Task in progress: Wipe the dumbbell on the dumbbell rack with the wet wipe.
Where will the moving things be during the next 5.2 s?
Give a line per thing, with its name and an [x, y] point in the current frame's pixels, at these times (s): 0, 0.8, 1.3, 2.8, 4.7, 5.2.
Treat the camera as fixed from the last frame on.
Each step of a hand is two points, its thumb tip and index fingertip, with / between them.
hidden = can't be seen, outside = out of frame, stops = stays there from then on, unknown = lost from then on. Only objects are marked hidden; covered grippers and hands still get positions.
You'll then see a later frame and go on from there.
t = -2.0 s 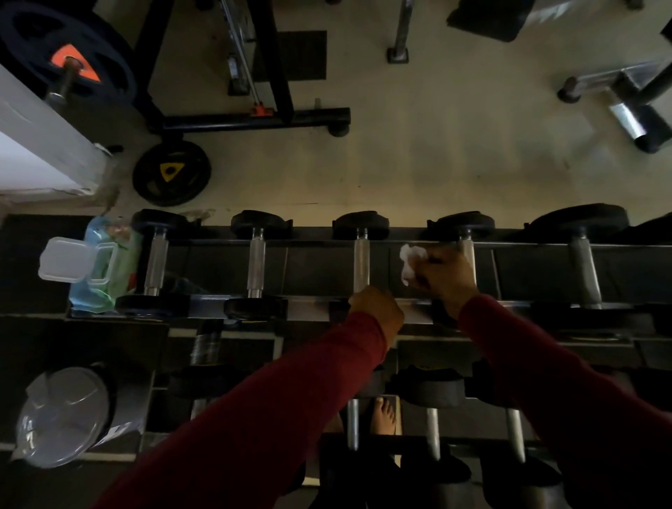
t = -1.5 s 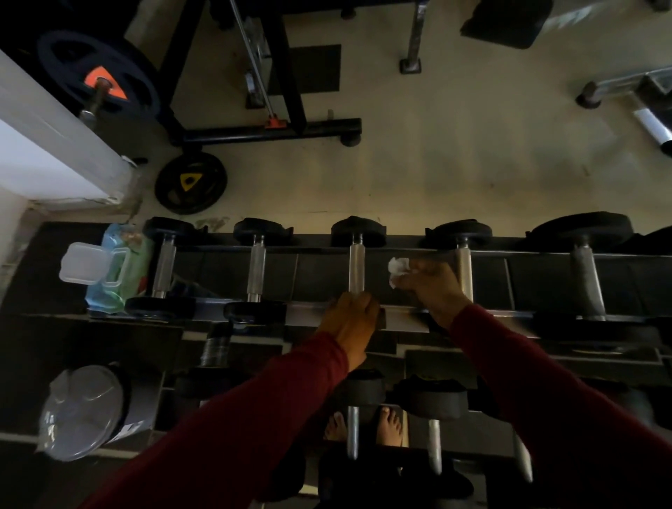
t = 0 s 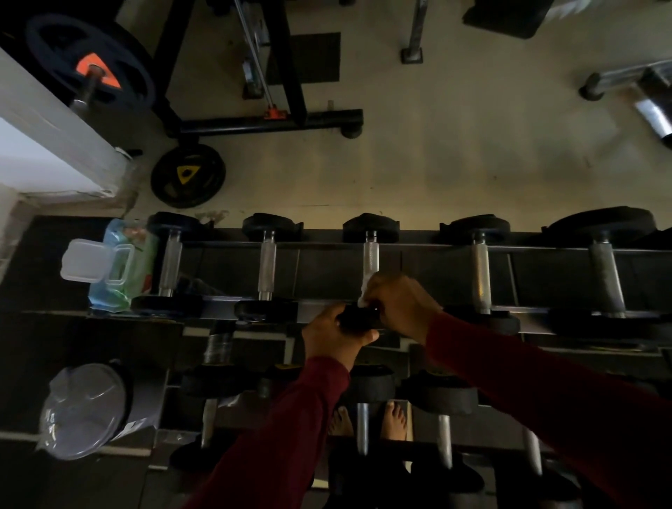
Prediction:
white wet wipe: [365, 292] [415, 274] [503, 304] [465, 292] [485, 244] [486, 243]
left hand: [380, 336]/[359, 310] [374, 319]/[371, 302] [499, 324]/[473, 319] [485, 340]/[471, 314] [490, 323]/[466, 313] [487, 324]/[467, 315]
right hand: [366, 304]/[364, 300] [419, 267]/[412, 261] [507, 298]/[499, 298] [467, 296]/[471, 285] [483, 238]/[484, 246] [483, 248]/[484, 253]

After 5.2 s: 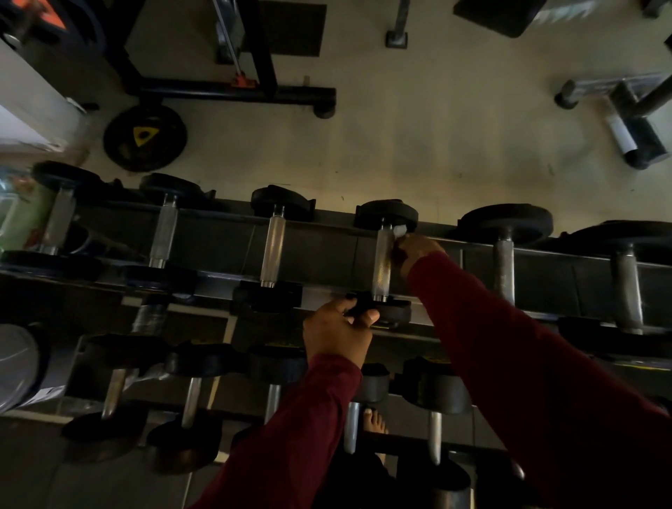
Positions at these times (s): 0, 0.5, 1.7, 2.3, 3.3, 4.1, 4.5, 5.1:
white wet wipe: [400, 231] [381, 231] [386, 231] [389, 283] [382, 279] [372, 272] [373, 263] [428, 261]
left hand: [375, 312]/[359, 301] [375, 310]/[360, 302] [376, 312]/[362, 304] [376, 311]/[361, 302] [375, 311]/[359, 302] [377, 312]/[362, 302] [376, 312]/[361, 302] [390, 324]/[398, 305]
right hand: [394, 236]/[399, 242] [373, 227]/[387, 226] [371, 230]/[390, 231] [393, 280]/[394, 277] [391, 272]/[392, 267] [397, 275]/[377, 267] [389, 259]/[380, 254] [442, 252]/[435, 248]

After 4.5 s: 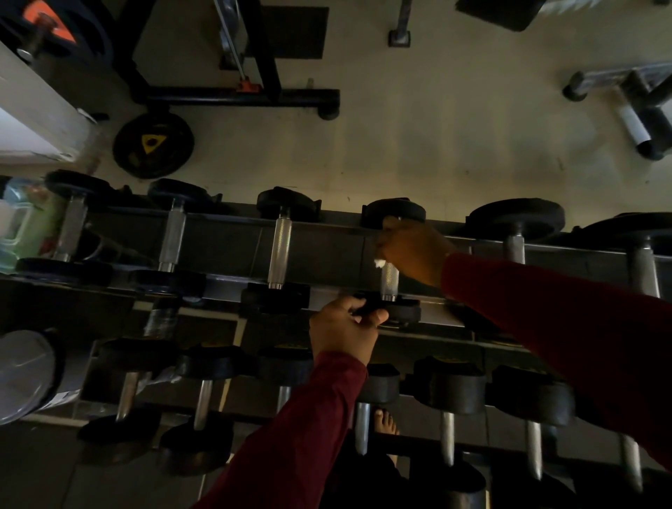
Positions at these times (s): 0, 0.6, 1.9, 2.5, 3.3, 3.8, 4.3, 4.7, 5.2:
white wet wipe: [380, 262] [435, 259] [398, 244] [394, 252] [385, 289] [397, 268] [541, 283] [531, 299] [523, 300]
left hand: [384, 312]/[369, 302] [399, 324]/[406, 304] [405, 330]/[394, 294] [389, 321]/[373, 293] [393, 325]/[378, 295] [394, 325]/[382, 296] [533, 340]/[512, 321] [535, 334]/[508, 323] [537, 333]/[511, 324]
right hand: [396, 258]/[386, 253] [450, 250]/[442, 245] [407, 247]/[407, 238] [408, 249]/[403, 249] [396, 284]/[378, 279] [404, 260]/[391, 258] [538, 283]/[536, 279] [526, 300]/[535, 295] [524, 305]/[522, 298]

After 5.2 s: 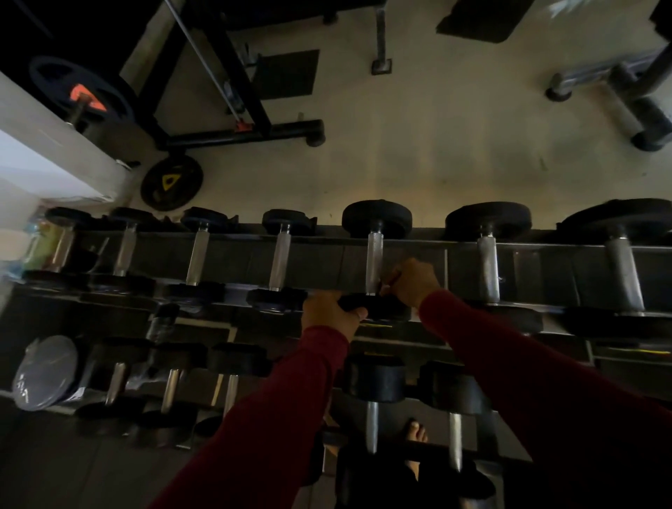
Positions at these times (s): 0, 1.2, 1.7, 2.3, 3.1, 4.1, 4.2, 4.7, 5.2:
white wet wipe: [385, 288] [375, 286] [363, 287] [362, 276] hidden [361, 232] [369, 231] [382, 240] [381, 279]
right hand: [383, 291]/[388, 286] [373, 288]/[381, 282] [365, 287]/[370, 282] [364, 275]/[364, 270] [387, 238]/[389, 239] [368, 238]/[367, 234] [375, 235]/[376, 236] [391, 240]/[387, 237] [383, 282]/[385, 281]

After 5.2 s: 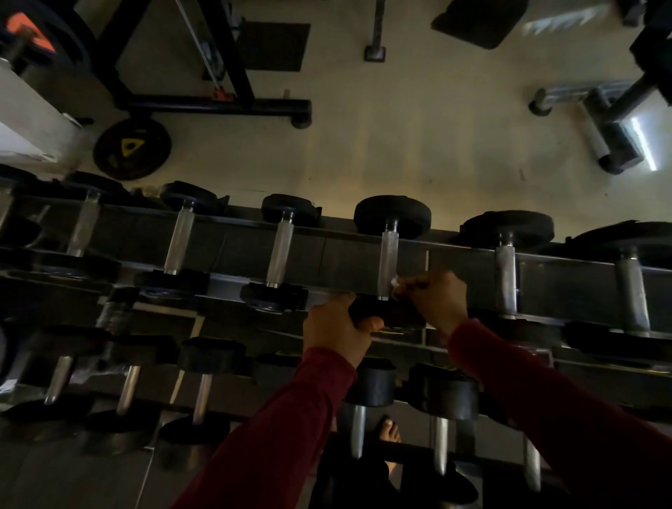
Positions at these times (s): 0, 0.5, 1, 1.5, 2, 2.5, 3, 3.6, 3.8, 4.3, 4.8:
white wet wipe: [396, 282] [370, 262] [375, 276] [442, 262] [440, 250] [400, 247] [398, 253] [376, 258] [379, 264] [384, 282] [507, 294]
left hand: [378, 314]/[360, 296] [381, 316]/[367, 303] [387, 322]/[375, 303] [415, 315]/[413, 298] [408, 337]/[410, 307] [380, 259]/[381, 270] [343, 272]/[355, 275] [338, 270]/[347, 274] [336, 271]/[344, 273] [336, 269]/[341, 276] [440, 286]/[431, 281]
right hand: [398, 285]/[399, 284] [380, 262]/[374, 261] [380, 268]/[374, 268] [450, 262]/[447, 258] [446, 247]/[445, 240] [402, 240]/[404, 238] [402, 250]/[403, 248] [387, 266]/[376, 250] [388, 293]/[380, 286] [386, 276]/[375, 276] [509, 285]/[504, 279]

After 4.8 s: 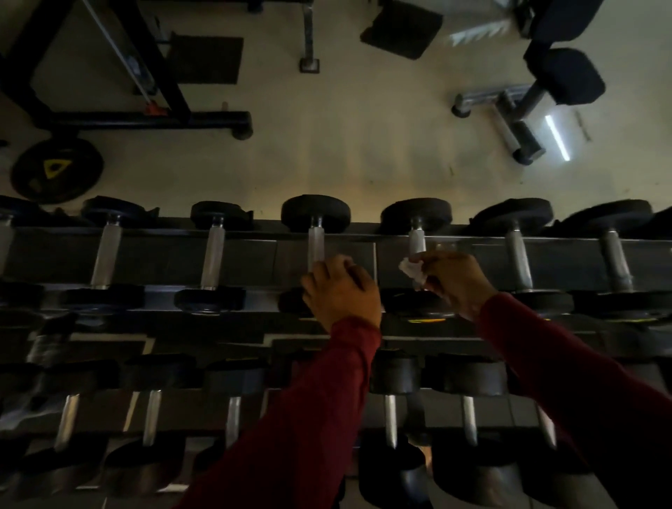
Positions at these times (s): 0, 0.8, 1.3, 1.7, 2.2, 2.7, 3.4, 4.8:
white wet wipe: [413, 270] [419, 272] [422, 272] [422, 263] [423, 251] [424, 238] [425, 234] [422, 249]
left hand: [354, 269]/[348, 266] [376, 281]/[368, 286] [371, 274]/[376, 287] unknown
right hand: [412, 262]/[410, 257] [428, 278]/[424, 275] [426, 277]/[425, 276] [407, 272]/[408, 271] [407, 275]/[407, 273] [432, 234]/[429, 233] [428, 237]/[428, 237] [427, 246]/[428, 246]

